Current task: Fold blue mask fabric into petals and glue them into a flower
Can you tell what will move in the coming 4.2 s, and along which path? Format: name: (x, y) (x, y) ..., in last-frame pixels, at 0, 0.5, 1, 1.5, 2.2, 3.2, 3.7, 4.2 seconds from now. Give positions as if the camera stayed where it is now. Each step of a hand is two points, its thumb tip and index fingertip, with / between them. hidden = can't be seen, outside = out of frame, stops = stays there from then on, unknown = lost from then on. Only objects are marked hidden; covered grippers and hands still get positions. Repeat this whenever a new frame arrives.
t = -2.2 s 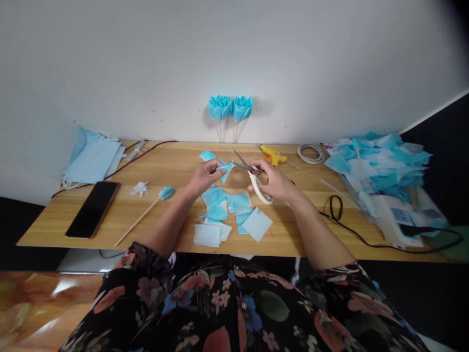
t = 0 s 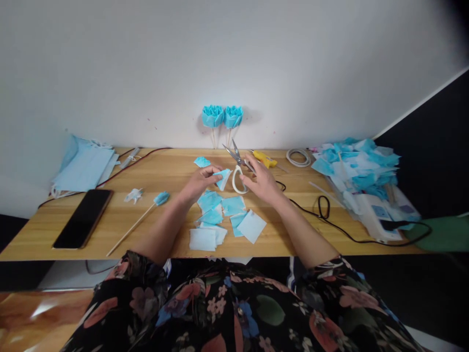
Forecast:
right hand: (241, 176)/(241, 155) (243, 173)/(238, 160) (245, 151)/(245, 160) (243, 156)/(241, 158) (241, 155)/(242, 160) (245, 154)/(242, 159) (240, 155)/(242, 159) (245, 157)/(242, 157)

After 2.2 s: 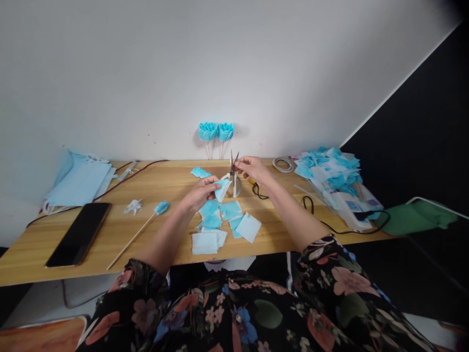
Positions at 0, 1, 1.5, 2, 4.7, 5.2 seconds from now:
right hand: (235, 164)/(236, 167) (238, 162)/(236, 167) (234, 164)/(236, 167) (238, 165)/(236, 165) (139, 196)/(127, 190) (137, 200)/(132, 194)

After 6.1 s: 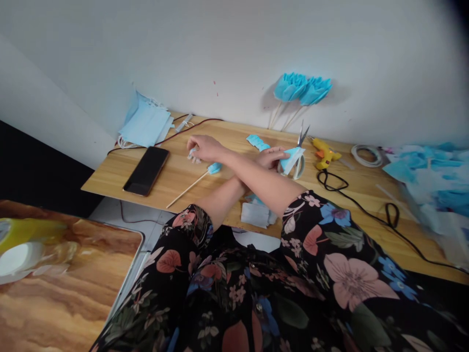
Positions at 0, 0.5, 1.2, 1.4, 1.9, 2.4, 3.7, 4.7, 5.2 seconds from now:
white-handled scissors: (299, 150) (324, 140) (366, 124) (398, 144) (386, 172) (374, 169) (391, 172) stops
folded blue mask fabric petal: (291, 159) (290, 158) (288, 156) (279, 148) (285, 148) (284, 146) (289, 149) (291, 157) (292, 162)
right hand: (193, 151)/(187, 149) (259, 100)/(246, 104) (338, 132)/(340, 116) (371, 152)/(389, 135) (375, 166)/(379, 169) (380, 155)/(373, 156) (312, 145)/(303, 148) (302, 152)/(293, 151) (298, 156)/(295, 157)

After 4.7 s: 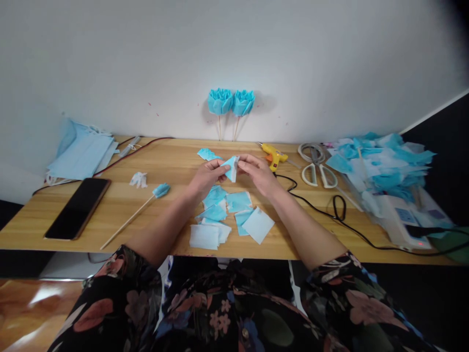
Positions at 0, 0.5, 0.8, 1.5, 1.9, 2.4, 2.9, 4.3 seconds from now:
folded blue mask fabric petal: (231, 168) (233, 173) (234, 173) (231, 166) (232, 161) (229, 162) stops
right hand: (237, 162)/(233, 162) (234, 167)/(235, 167) (236, 165)/(237, 166) (235, 165)/(232, 152) (229, 171)/(230, 154) (228, 173)/(228, 153) (229, 172)/(228, 152) (254, 145)/(253, 156)

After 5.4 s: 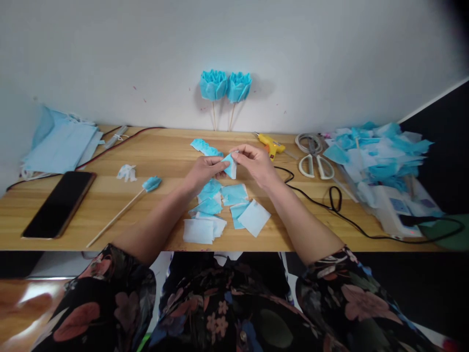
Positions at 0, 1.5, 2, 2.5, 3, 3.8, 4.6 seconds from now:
left hand: (233, 162)/(228, 170) (227, 159)/(225, 167) (226, 158)/(226, 163) (228, 157)/(226, 162) (228, 157)/(226, 162) (232, 159)/(230, 165) (228, 152)/(229, 165)
right hand: (231, 152)/(230, 153) (234, 161)/(224, 154) (240, 165)/(228, 143) (239, 166)/(228, 142) (241, 155)/(236, 156) (236, 164)/(239, 170) (236, 164)/(239, 169)

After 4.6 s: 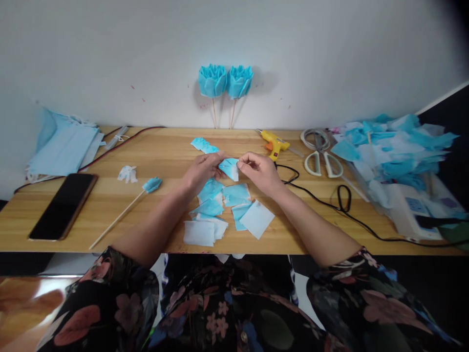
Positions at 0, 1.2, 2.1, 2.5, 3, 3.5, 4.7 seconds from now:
left hand: (228, 152)/(230, 165) (233, 163)/(229, 166) (231, 159)/(228, 163) (232, 160)/(230, 164) (230, 158)/(228, 161) (232, 155)/(225, 167) (232, 160)/(225, 171)
right hand: (237, 163)/(240, 169) (238, 162)/(236, 167) (234, 170)/(229, 172) (234, 170)/(231, 152) (237, 169)/(228, 171) (238, 169)/(229, 170) (233, 166)/(232, 145)

